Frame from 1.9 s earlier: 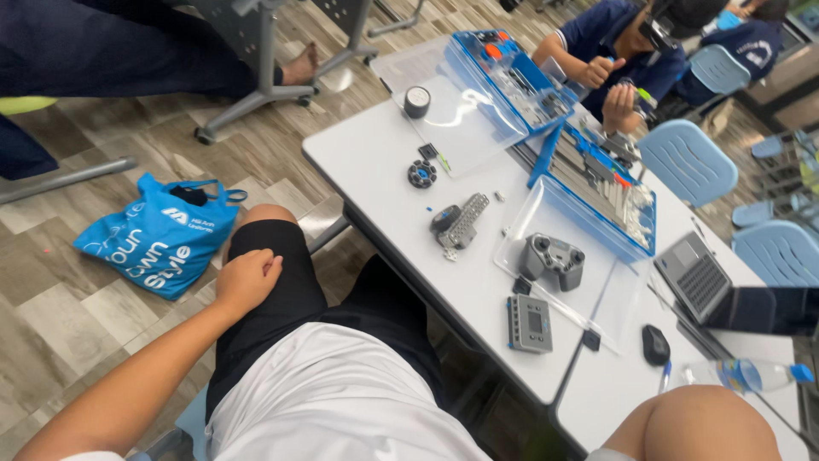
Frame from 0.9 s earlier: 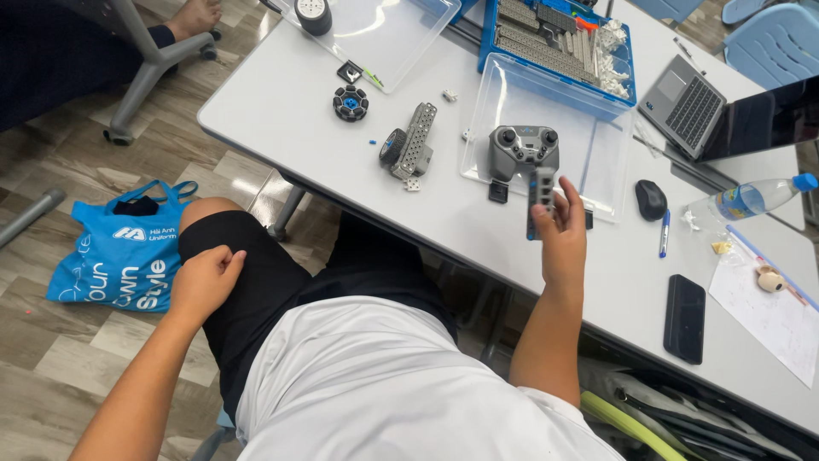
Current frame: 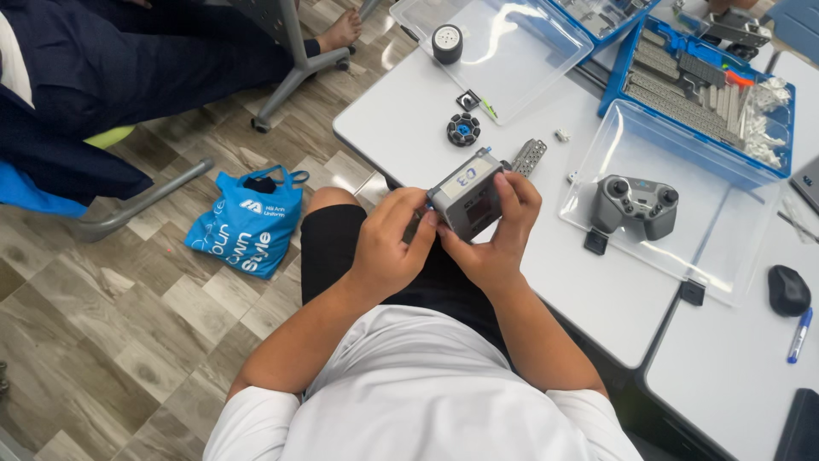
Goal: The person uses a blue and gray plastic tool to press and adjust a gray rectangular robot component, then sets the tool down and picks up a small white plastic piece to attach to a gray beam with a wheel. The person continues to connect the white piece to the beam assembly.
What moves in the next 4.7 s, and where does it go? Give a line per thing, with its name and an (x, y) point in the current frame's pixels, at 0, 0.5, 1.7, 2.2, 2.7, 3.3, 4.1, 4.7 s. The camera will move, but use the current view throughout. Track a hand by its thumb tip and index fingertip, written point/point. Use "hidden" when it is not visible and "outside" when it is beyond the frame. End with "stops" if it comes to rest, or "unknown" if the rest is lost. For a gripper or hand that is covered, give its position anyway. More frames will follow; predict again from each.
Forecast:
gray rectangular VEX robot brain: (468, 196) (489, 190) (509, 180) (507, 170) (501, 172) (532, 169) (477, 206) (454, 211)
left hand: (435, 215)/(431, 198) (453, 196)/(441, 193) (457, 186)/(454, 187) (471, 178)/(471, 167) (465, 174)/(453, 178) (461, 169)/(453, 174) (454, 221)/(456, 179) (443, 238)/(456, 199)
right hand: (441, 224)/(502, 179) (461, 208)/(509, 174) (470, 202)/(541, 165) (470, 195)/(534, 158) (469, 195)/(521, 154) (494, 185)/(567, 155) (524, 214)/(495, 197) (481, 241)/(491, 232)

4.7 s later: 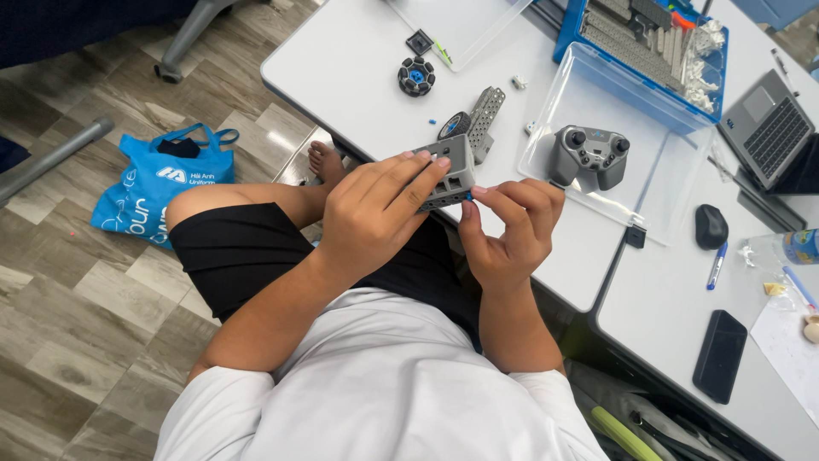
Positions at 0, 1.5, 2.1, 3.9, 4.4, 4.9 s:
gray rectangular VEX robot brain: (442, 174) (417, 211) (334, 150) (325, 50) (324, 44) (336, 40)
left hand: (426, 200)/(443, 160) (384, 226)/(389, 187) (299, 140)/(354, 127) (300, 19)/(338, 45) (299, 12)/(337, 40) (312, 16)/(349, 30)
right hand: (465, 200)/(478, 193) (429, 219)/(458, 167) (363, 148)/(371, 115) unknown

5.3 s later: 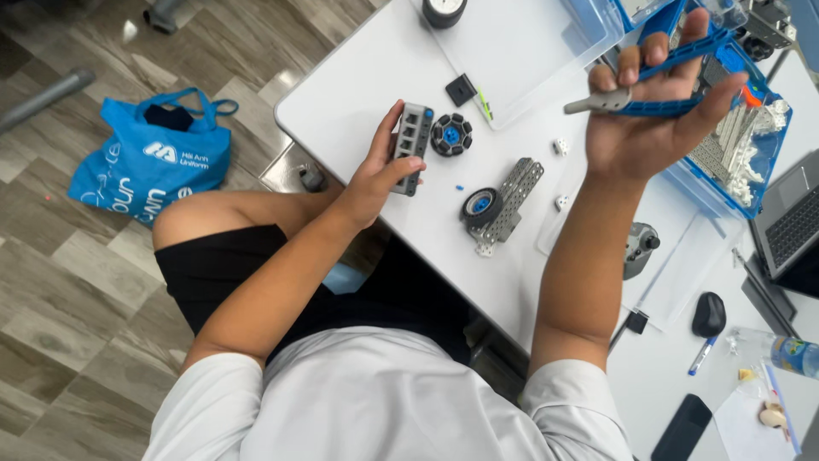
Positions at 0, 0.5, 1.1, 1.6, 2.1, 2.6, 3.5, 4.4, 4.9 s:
gray rectangular VEX robot brain: (409, 149) (442, 185) (449, 187) (420, 154) (417, 159) (434, 161) (449, 163) (449, 179) (470, 200)
blue and gray plastic pliers: (646, 90) (542, 187) (544, 204) (669, 218) (546, 113) (526, 148) (620, 210) (567, 193) (600, 244)
left hand: (415, 160)/(400, 106) (458, 212)/(420, 137) (465, 214)/(424, 142) (430, 179)/(391, 115) (432, 175)/(395, 118) (449, 177)/(411, 120) (455, 188)/(421, 123) (468, 209)/(418, 129) (491, 241)/(437, 145)
right hand: (732, 88)/(683, 47) (567, 239)/(578, 132) (540, 252)/(546, 181) (717, 228)/(688, 218) (567, 84)/(564, 93) (551, 174)/(565, 102) (676, 211)/(641, 213) (612, 259)/(602, 170) (630, 325)/(620, 228)

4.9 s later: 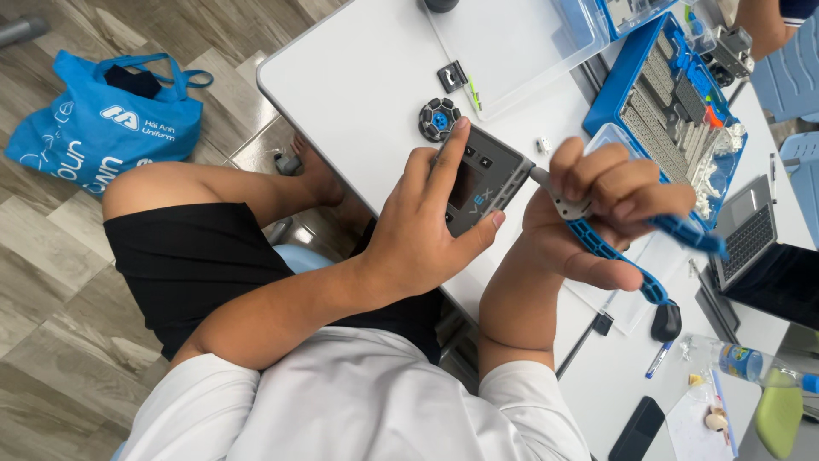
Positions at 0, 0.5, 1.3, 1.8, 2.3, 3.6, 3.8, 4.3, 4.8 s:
gray rectangular VEX robot brain: (484, 179) (503, 208) (481, 185) (483, 215) (489, 215) (517, 253) (519, 258) (506, 238) (504, 234)
blue and gray plastic pliers: (612, 227) (634, 281) (707, 336) (638, 268) (639, 264) (666, 320) (676, 310) (650, 264) (641, 264)
left hand: (499, 223)/(456, 120) (522, 264)/(477, 138) (492, 222)/(462, 130) (506, 260)/(471, 153) (517, 265)/(476, 153) (539, 302)/(517, 196) (545, 296)/(519, 194) (531, 256)/(499, 176) (529, 252)/(496, 171)
right hand: (639, 304)/(630, 213) (703, 326)/(665, 296) (780, 385)/(736, 353) (688, 344)/(676, 266) (706, 353)/(682, 262) (720, 355)/(679, 334) (732, 331)/(682, 312) (666, 269)/(633, 257) (674, 294)/(637, 254)

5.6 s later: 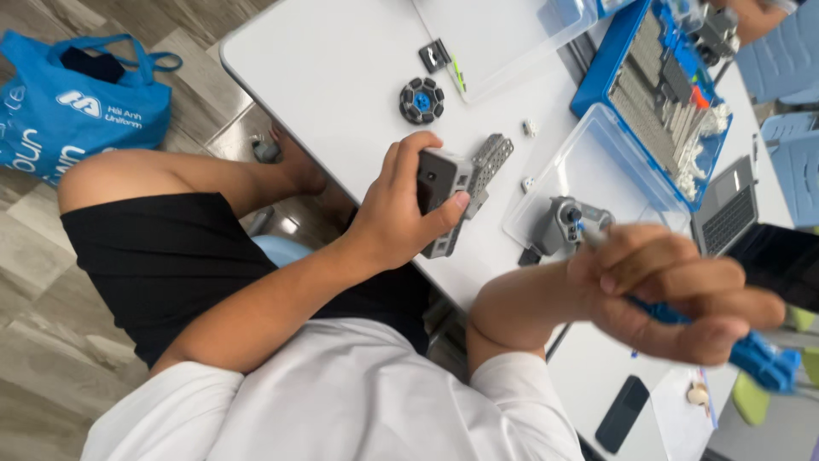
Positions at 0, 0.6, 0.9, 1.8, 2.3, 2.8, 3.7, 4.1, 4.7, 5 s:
gray rectangular VEX robot brain: (442, 196) (419, 133) (404, 131) (486, 91) (476, 88) (503, 55) (489, 30) (513, 46) (514, 123) (527, 173)
blue and gray plastic pliers: (678, 305) (563, 11) outside (579, 21) (613, 38) (660, 39) (662, 120) (685, 141) (678, 170) (665, 169)
left hand: (468, 188)/(440, 123) (428, 117)/(425, 80) (414, 115)/(408, 79) (529, 16)/(517, 42) (502, 22)/(490, 40) outside (435, 12)/(472, 17) (446, 34)/(501, 33) (443, 72)/(481, 106) (535, 163)/(545, 126)
right hand: (753, 338)/(710, 308) outside outside (618, 14)/outside (654, 32)/(636, 17) (725, 51)/outside (733, 197)/(786, 95) (666, 252)/(765, 153) (789, 228)/(721, 198) (807, 207)/(737, 191)

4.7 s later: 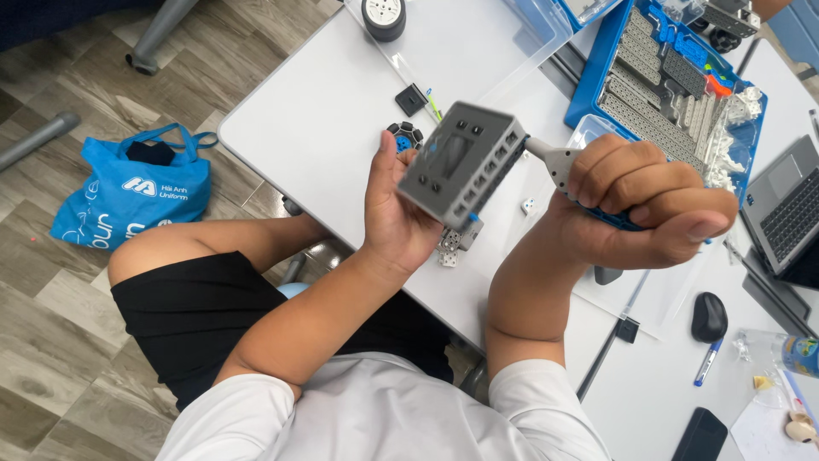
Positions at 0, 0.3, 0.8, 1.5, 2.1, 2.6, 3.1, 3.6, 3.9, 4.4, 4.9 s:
gray rectangular VEX robot brain: (462, 164) (469, 209) (459, 226) (458, 234) (409, 212) (437, 222) (454, 239) (460, 238) stops
blue and gray plastic pliers: (604, 188) (611, 187) (609, 191) (611, 192) (561, 163) (570, 160) (583, 169) (589, 192) (589, 204) (596, 207) (589, 204)
left hand: (385, 133)/(432, 153) (465, 200)/(485, 163) (469, 245)/(472, 187) (470, 254)/(468, 196) (412, 213)/(421, 156) (439, 220)/(448, 173) (450, 228)/(467, 189) (459, 239)/(473, 198) (461, 243)/(472, 208) stops
right hand: (721, 235)/(656, 210) (766, 208)/(688, 199) (763, 175)/(691, 192) (764, 171)/(686, 179) (601, 158)/(648, 71) (707, 177)/(614, 170) (737, 171)/(636, 170) (747, 245)/(640, 206) (757, 247)/(637, 222) (770, 220)/(655, 214) (763, 231)/(639, 215)

